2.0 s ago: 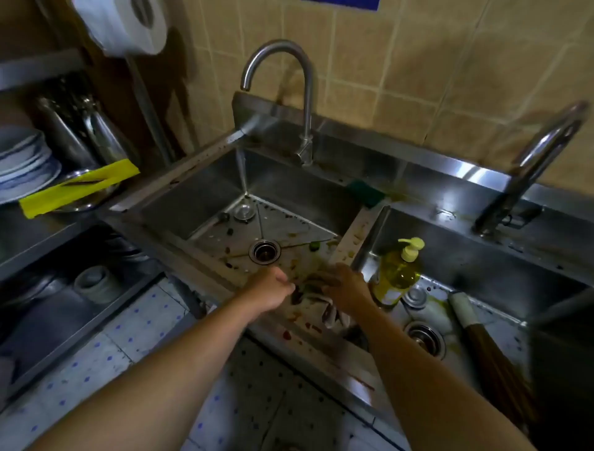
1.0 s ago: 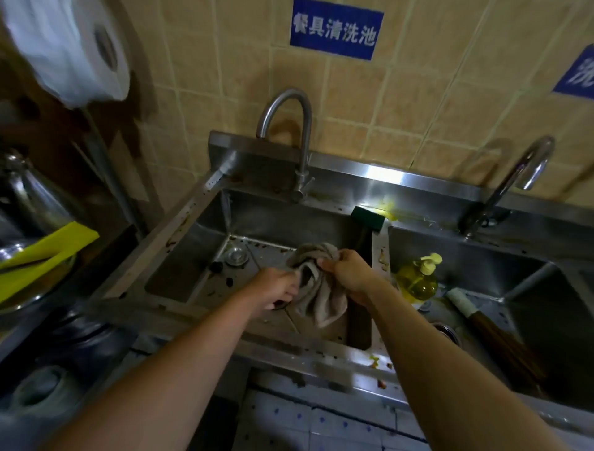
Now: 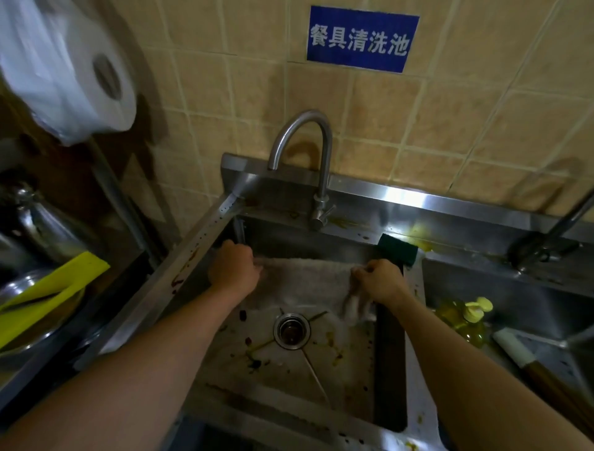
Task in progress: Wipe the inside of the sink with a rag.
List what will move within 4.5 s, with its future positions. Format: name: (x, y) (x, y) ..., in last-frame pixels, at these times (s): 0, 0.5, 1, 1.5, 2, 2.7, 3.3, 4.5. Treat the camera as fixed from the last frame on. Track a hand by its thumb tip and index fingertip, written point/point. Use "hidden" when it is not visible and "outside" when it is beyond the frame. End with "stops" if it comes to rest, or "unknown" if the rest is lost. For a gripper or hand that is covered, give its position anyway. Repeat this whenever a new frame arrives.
gray rag: (306, 284) (301, 266) (334, 310) (369, 284) (356, 291) (332, 295) (344, 319) (316, 325)
left hand: (259, 260)/(252, 263) (293, 230)/(301, 246) (287, 267)/(288, 269) (306, 298)/(305, 287) (296, 299)/(298, 287) (291, 297)/(301, 290) (298, 309)/(315, 293) (290, 321)/(310, 309)
right hand: (355, 266)/(358, 278) (295, 256)/(301, 246) (340, 300)/(341, 293) (370, 290)/(374, 285) (349, 304)/(353, 289) (336, 300)/(334, 294) (332, 329)/(342, 320) (297, 333)/(316, 327)

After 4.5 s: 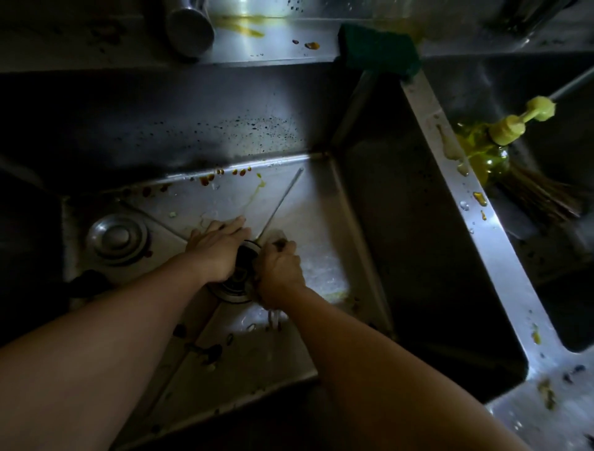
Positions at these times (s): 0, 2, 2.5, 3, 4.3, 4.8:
gray rag: (273, 245) (268, 285) (304, 366) (246, 293) (235, 171) (227, 253)
right hand: (252, 274)/(272, 246) (252, 283)/(276, 262) (288, 343)/(296, 330) (244, 283)/(255, 276) (239, 181)/(232, 163) (223, 254)/(217, 248)

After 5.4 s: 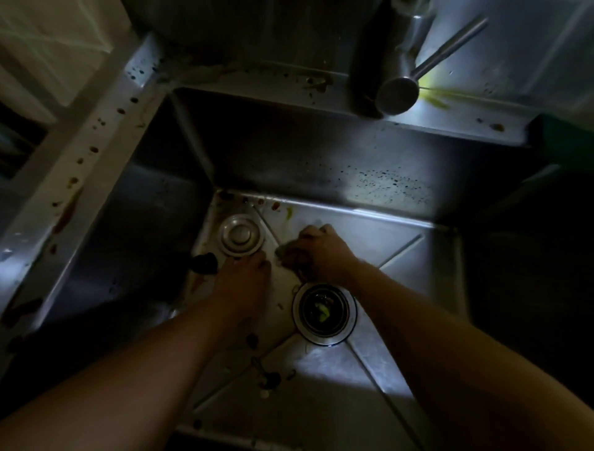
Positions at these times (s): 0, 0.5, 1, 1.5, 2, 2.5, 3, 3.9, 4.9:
gray rag: (292, 255) (313, 297) (314, 262) (350, 286) (378, 295) (385, 285) (432, 261) (299, 211) (299, 308)
round metal drain stopper: (240, 234) (240, 234) (248, 235) (294, 278) (329, 301) (331, 278) (381, 253) (377, 249) (377, 249)
left hand: (259, 285)/(269, 257) (246, 282)/(263, 257) (257, 253)/(247, 202) (280, 283)/(307, 241) (306, 290)/(347, 277) (322, 303)/(337, 249) (372, 273)/(385, 221) (250, 281)/(247, 238) (220, 290)/(236, 252)
right hand: (292, 263)/(283, 245) (320, 303)/(312, 284) (322, 274)/(315, 250) (357, 302)/(355, 274) (386, 299)/(388, 280) (396, 293)/(391, 275) (440, 266)/(446, 254) (302, 221)/(307, 199) (295, 309)/(296, 290)

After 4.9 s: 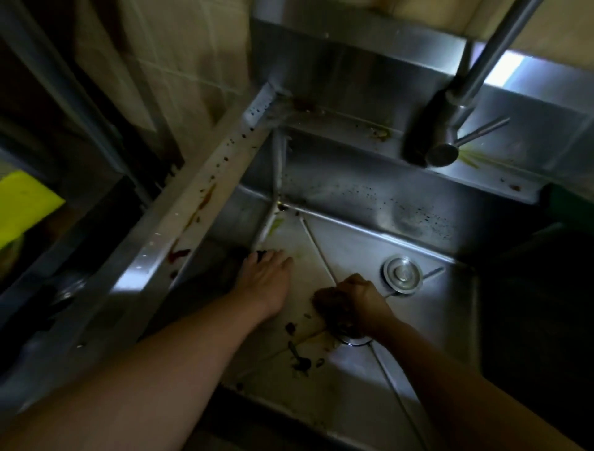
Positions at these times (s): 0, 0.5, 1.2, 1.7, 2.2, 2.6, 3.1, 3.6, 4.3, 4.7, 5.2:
gray rag: (333, 308) (297, 215) (305, 270) (302, 245) (272, 216) (269, 276) (332, 318) (247, 282) (330, 325) (329, 327) (327, 330)
left hand: (279, 278)/(294, 251) (239, 217)/(233, 159) (245, 224)/(238, 164) (230, 232)/(222, 175) (232, 223)/(226, 175) (233, 238)/(222, 177) (232, 253)/(222, 184) (227, 264)/(207, 208) (223, 283)/(206, 212) (203, 291)/(189, 236) (213, 299)/(190, 238)
right hand: (330, 307)/(331, 293) (296, 224)/(296, 207) (300, 277)/(293, 271) (294, 246)/(294, 236) (274, 225)/(270, 209) (264, 287)/(255, 277) (320, 310)/(316, 307) (239, 272)/(239, 256) (320, 316)/(315, 305) (221, 334)/(206, 310) (319, 335)/(311, 324)

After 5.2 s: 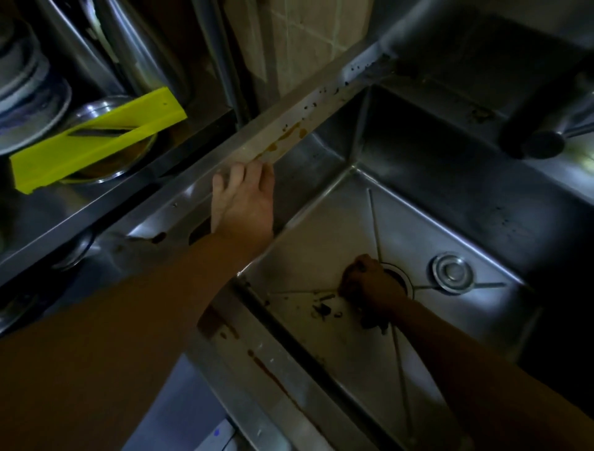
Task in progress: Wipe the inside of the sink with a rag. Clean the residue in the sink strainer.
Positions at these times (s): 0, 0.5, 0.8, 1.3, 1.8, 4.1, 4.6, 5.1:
gray rag: (355, 292) (251, 276) (270, 289) (333, 299) (341, 315) (406, 323) (380, 302) (402, 316)
left hand: (268, 215)/(265, 159) (237, 223)/(238, 175) (238, 223)/(237, 175) (250, 240)/(236, 179) (243, 244)/(226, 198) (322, 281)/(344, 269) (328, 280)/(350, 262) (347, 273)/(367, 260)
right hand: (346, 293)/(342, 282) (240, 280)/(229, 261) (262, 299)/(257, 289) (330, 293)/(328, 278) (334, 314)/(332, 303) (412, 321)/(422, 319) (374, 300)/(409, 299) (411, 314)/(426, 311)

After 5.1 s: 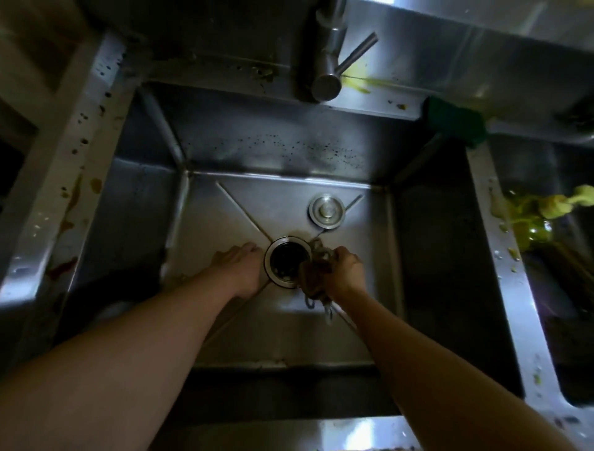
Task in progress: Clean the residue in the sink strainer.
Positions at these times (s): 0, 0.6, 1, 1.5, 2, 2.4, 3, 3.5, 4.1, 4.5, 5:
gray rag: (316, 276) (347, 279) (362, 276) stops
metal sink strainer basket: (289, 261) (289, 261) (289, 261) (289, 261) (289, 261) (292, 261) (295, 259) (312, 248) (388, 228) (534, 234) outside
left hand: (254, 279)/(262, 252) (258, 289)/(267, 263) (247, 283)/(256, 258) (245, 289)/(254, 268) (250, 282)/(258, 264) (261, 273)/(262, 258) (274, 256)/(277, 252) (289, 245)/(291, 242) (347, 214)/(355, 217) (458, 199)/(470, 203) outside
right hand: (322, 270)/(329, 258) (334, 286)/(351, 259) (298, 276)/(298, 265) (296, 276)/(295, 266) (301, 274)/(299, 265) (300, 270)/(305, 262) (307, 260)/(306, 263) (327, 258)/(325, 258) (358, 271)/(426, 189) (464, 265)/(537, 209) outside

